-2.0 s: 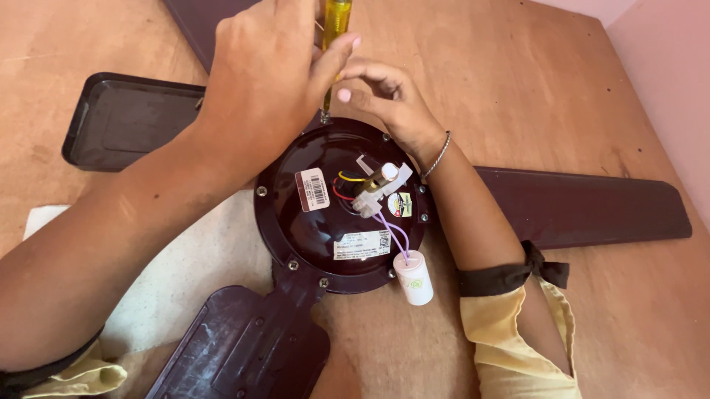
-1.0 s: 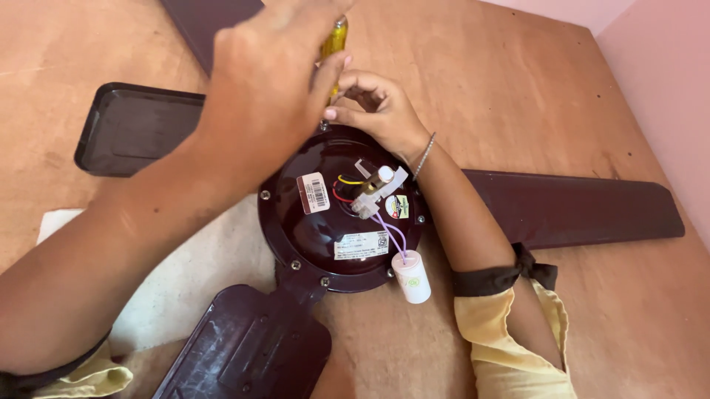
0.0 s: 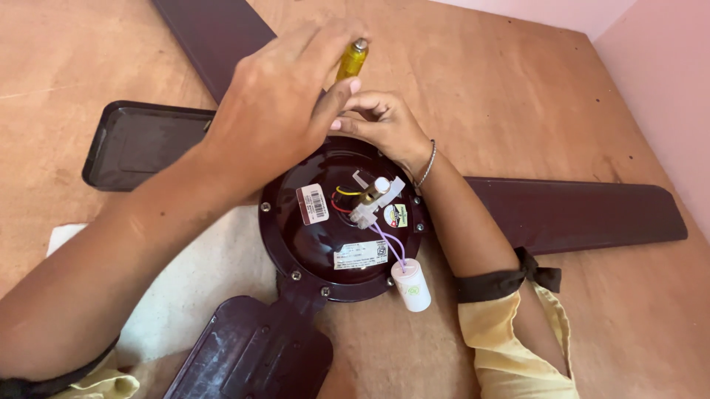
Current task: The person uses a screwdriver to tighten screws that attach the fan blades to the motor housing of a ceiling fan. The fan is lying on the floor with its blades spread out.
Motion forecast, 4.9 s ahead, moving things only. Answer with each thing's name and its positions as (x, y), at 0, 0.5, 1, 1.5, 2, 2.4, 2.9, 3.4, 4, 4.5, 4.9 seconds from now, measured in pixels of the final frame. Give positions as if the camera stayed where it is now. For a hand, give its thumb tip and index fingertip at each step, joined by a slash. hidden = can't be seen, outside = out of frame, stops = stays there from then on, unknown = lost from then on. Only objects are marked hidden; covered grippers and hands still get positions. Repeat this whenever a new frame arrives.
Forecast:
yellow-handled screwdriver: (347, 75) (363, 98) (347, 79) (342, 79) (339, 77) (341, 86) (333, 77) (328, 102) (324, 63) (347, 80) (348, 84)
left hand: (348, 81)/(363, 32) (356, 115)/(405, 64) (357, 84)/(357, 43) (347, 75)/(361, 30) (356, 83)/(354, 43) (340, 72)/(367, 36) (348, 77)/(357, 39) (322, 70)/(352, 38) (338, 63)/(323, 23) (348, 93)/(334, 62) (345, 103)/(344, 71)
right hand: (338, 124)/(330, 113) (344, 128)/(339, 111) (338, 130)/(330, 117) (336, 139)/(329, 129) (335, 133)/(326, 125) (336, 129)/(324, 113) (336, 130)/(327, 121) (338, 124)/(326, 108) (339, 126)/(327, 114) (337, 127)/(334, 120) (338, 125)/(333, 117)

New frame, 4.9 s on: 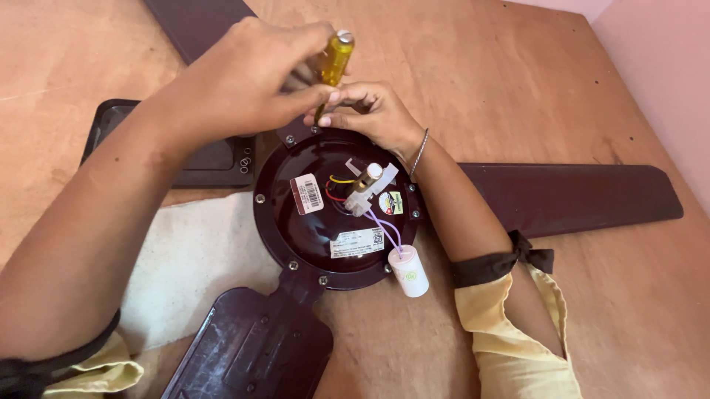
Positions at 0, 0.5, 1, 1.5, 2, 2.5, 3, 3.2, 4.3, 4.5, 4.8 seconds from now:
yellow-handled screwdriver: (332, 73) (329, 75) (319, 67) (347, 69) (329, 74) (337, 75) (335, 80) (328, 75) (329, 84) (323, 77) (326, 68)
left hand: (330, 93)/(327, 60) (348, 69)/(363, 52) (345, 72)/(317, 47) (385, 80)/(360, 16) (339, 57)/(353, 35) (367, 85)/(329, 34) (338, 54)/(369, 27) (343, 41)/(366, 17) (336, 68)/(336, 47) (321, 58)/(336, 37) (349, 77)/(349, 34)
right hand: (327, 117)/(322, 109) (327, 121)/(319, 118) (326, 124)/(319, 109) (333, 124)/(329, 101) (325, 125)/(315, 114) (322, 129)/(315, 100) (321, 128)/(313, 115) (319, 133)/(310, 118) (327, 127)/(318, 118) (331, 120)/(320, 104) (329, 123)/(321, 108)

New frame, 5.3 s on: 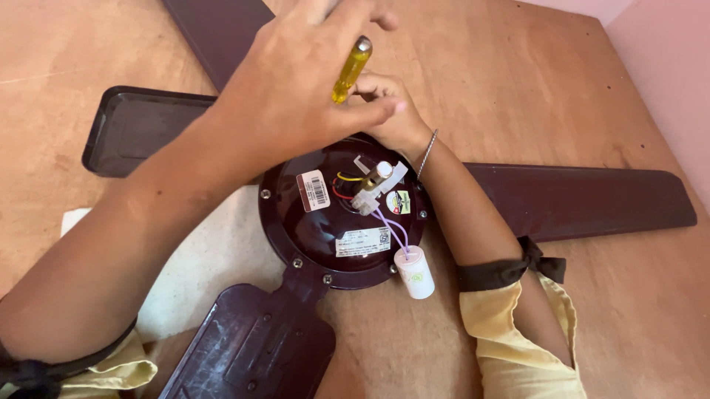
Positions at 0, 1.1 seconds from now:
yellow-handled screwdriver: (347, 78) (332, 48)
left hand: (390, 92)/(380, 25) (356, 52)/(346, 12)

